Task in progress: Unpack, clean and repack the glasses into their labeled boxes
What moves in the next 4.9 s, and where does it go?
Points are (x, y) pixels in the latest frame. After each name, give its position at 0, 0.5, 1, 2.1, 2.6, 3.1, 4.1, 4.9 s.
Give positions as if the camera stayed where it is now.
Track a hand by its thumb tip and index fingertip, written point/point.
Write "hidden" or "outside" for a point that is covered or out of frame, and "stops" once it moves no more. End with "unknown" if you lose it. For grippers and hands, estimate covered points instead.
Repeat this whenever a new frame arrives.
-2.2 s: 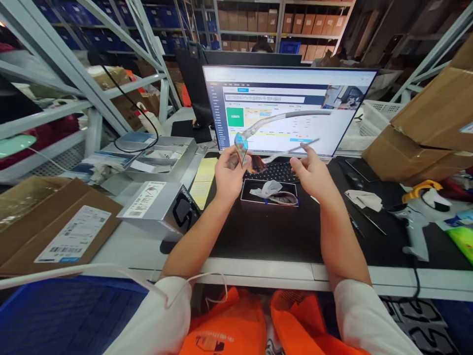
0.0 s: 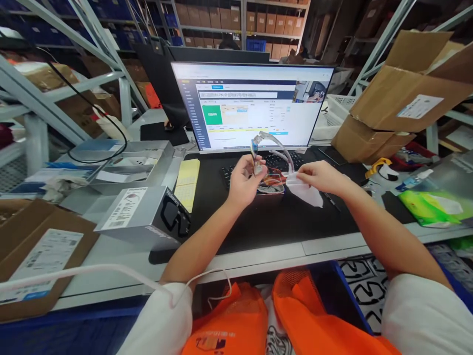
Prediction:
sports glasses with mirrored lens: (270, 165) (254, 160) (255, 161) (248, 157) (275, 182) (277, 175) (284, 164) (258, 168)
thin white protective bag: (304, 189) (279, 176) (282, 174) (236, 141) (267, 168) (265, 152) (277, 179) (251, 186)
left hand: (267, 165)/(260, 161) (252, 158)/(247, 163) (248, 158)/(244, 158) (251, 161)/(240, 153) (267, 180)/(264, 168) (263, 173)/(261, 162) (262, 171)/(259, 164) (248, 172)/(243, 177)
right hand: (297, 175)/(300, 181) (281, 169)/(281, 175) (276, 159)/(277, 166) (256, 158)/(259, 169) (281, 153)/(279, 160) (285, 152)/(281, 163) (278, 159)/(281, 169) (263, 165)/(272, 176)

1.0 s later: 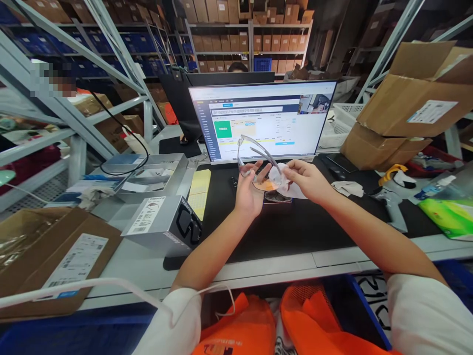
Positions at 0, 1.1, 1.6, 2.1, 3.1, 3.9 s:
sports glasses with mirrored lens: (262, 171) (256, 168) (282, 191) (283, 184) (290, 173) (265, 177)
thin white protective bag: (288, 183) (245, 154) (273, 178) (271, 163) (284, 188) (259, 195)
left hand: (255, 169)/(252, 168) (258, 172)/(248, 164) (274, 188)/(271, 178) (271, 182)/(267, 172) (269, 181)/(266, 174) (256, 182)/(252, 186)
right hand: (282, 169)/(283, 175) (263, 168)/(267, 178) (287, 163)/(285, 169) (290, 162)/(287, 172) (284, 169)/(288, 178) (270, 174)/(280, 184)

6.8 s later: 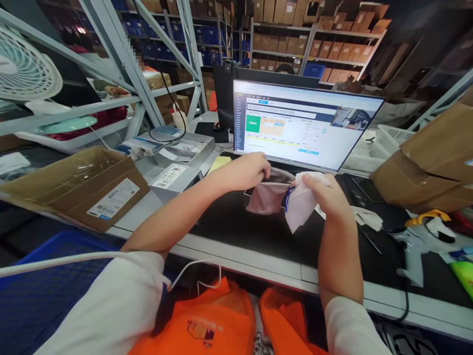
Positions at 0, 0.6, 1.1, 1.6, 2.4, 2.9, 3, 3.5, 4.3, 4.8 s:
thin white protective bag: (302, 201) (307, 178) (308, 207) (303, 203) (300, 210) (310, 210) (313, 209) (294, 217) (286, 215) (285, 212)
grey pouch with blue drawstring: (268, 194) (269, 208) (277, 206) (273, 210) (269, 211) (284, 210) (285, 207) (287, 217) (285, 224) (287, 223)
left hand: (260, 174)/(268, 181) (265, 206)/(273, 203) (278, 216)/(290, 196) (279, 196)/(296, 181) unknown
right hand: (298, 177)/(291, 185) (368, 168)/(336, 166) (320, 208)/(310, 198) (311, 201)/(300, 196) (290, 208)/(287, 220) (300, 206)/(297, 214) (302, 206)/(298, 212) (290, 215)/(292, 217) (290, 217)/(291, 215) (301, 222)/(294, 219)

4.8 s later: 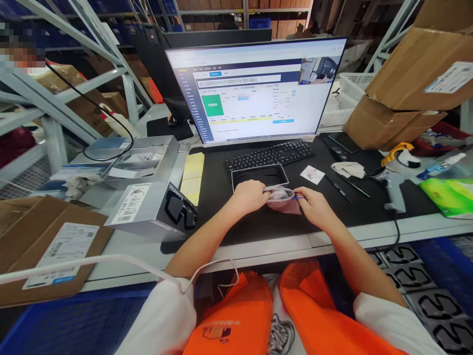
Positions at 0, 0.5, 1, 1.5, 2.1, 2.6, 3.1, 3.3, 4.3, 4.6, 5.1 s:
grey pouch with blue drawstring: (283, 201) (275, 197) (269, 191) (282, 203) (295, 197) (303, 186) (301, 200) (299, 210) (274, 216) (275, 221) (278, 217)
black zippered glasses case: (259, 176) (259, 176) (259, 176) (259, 176) (265, 175) (257, 175) (264, 210) (275, 217) (274, 219) (275, 222) (275, 214)
left hand: (268, 192)/(264, 196) (264, 173)/(252, 186) (230, 146)/(221, 167) (291, 199)/(283, 208) (255, 178)/(250, 182) (250, 187)/(231, 194) (258, 225)/(260, 233) (262, 233)/(259, 214) (258, 228)/(257, 221) (264, 243)/(260, 236) (287, 228)/(293, 206)
right hand: (297, 197)/(289, 196) (322, 180)/(328, 192) (331, 186)/(335, 203) (273, 203)/(269, 197) (306, 185)/(303, 185) (317, 178)/(315, 177) unknown

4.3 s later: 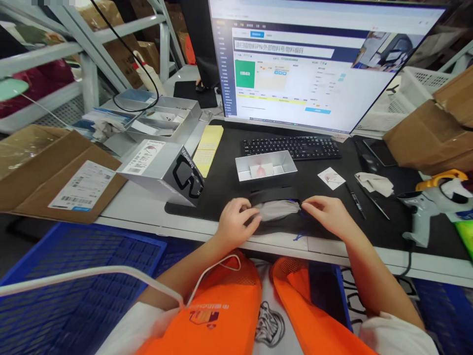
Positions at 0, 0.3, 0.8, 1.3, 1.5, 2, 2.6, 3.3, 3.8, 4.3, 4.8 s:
grey pouch with blue drawstring: (278, 209) (277, 215) (282, 211) (286, 208) (287, 206) (284, 204) (283, 213) hidden hidden hidden hidden
black zippered glasses case: (277, 212) (277, 215) (280, 207) (286, 212) (286, 211) (284, 211) (281, 217) (266, 219) (286, 209) (287, 216) (296, 215)
left hand: (259, 216)/(259, 209) (261, 232)/(258, 224) (288, 225)/(301, 205) (276, 210)/(278, 217) (274, 206)/(282, 208) (275, 201)/(268, 210) (265, 206)/(264, 211) (256, 233)/(256, 205) (255, 205)/(258, 204) (267, 228)/(283, 195) (285, 233)/(295, 197)
right hand: (301, 207)/(299, 205) (307, 216)/(306, 222) (284, 223)/(273, 224) (294, 229)/(294, 220) (294, 226)/(297, 211) (293, 225)/(300, 202) (302, 229)/(301, 222) (273, 239)/(274, 201) (293, 228)/(301, 193) (296, 233)/(301, 194) (309, 222)/(303, 219)

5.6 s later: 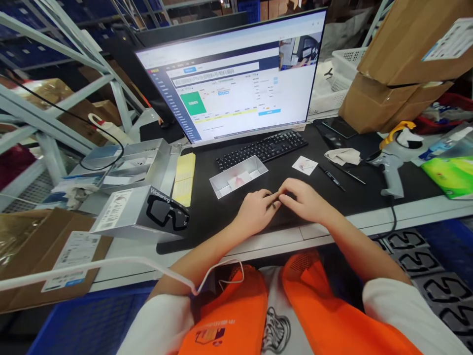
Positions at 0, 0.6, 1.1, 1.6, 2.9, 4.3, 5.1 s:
black zippered glasses case: (281, 210) (267, 191) (240, 168) (203, 155) (244, 183) (257, 174) (274, 187)
silver inner box tray: (239, 177) (239, 177) (239, 177) (249, 190) (248, 190) (246, 175) (274, 188)
silver box sleeve with glasses print: (140, 214) (140, 214) (140, 214) (140, 214) (140, 214) (191, 172) (220, 173)
left hand: (277, 203)/(277, 202) (227, 180)/(239, 176) (220, 175)/(208, 147) (177, 174)/(175, 163) (223, 179)/(227, 179) (159, 180)/(171, 179) (203, 176)/(185, 175)
right hand: (277, 200)/(278, 202) (301, 188)/(298, 187) (261, 151)/(262, 152) (271, 189)/(267, 164) (260, 166)/(258, 162) (251, 197)/(255, 163) (297, 179)/(298, 170)

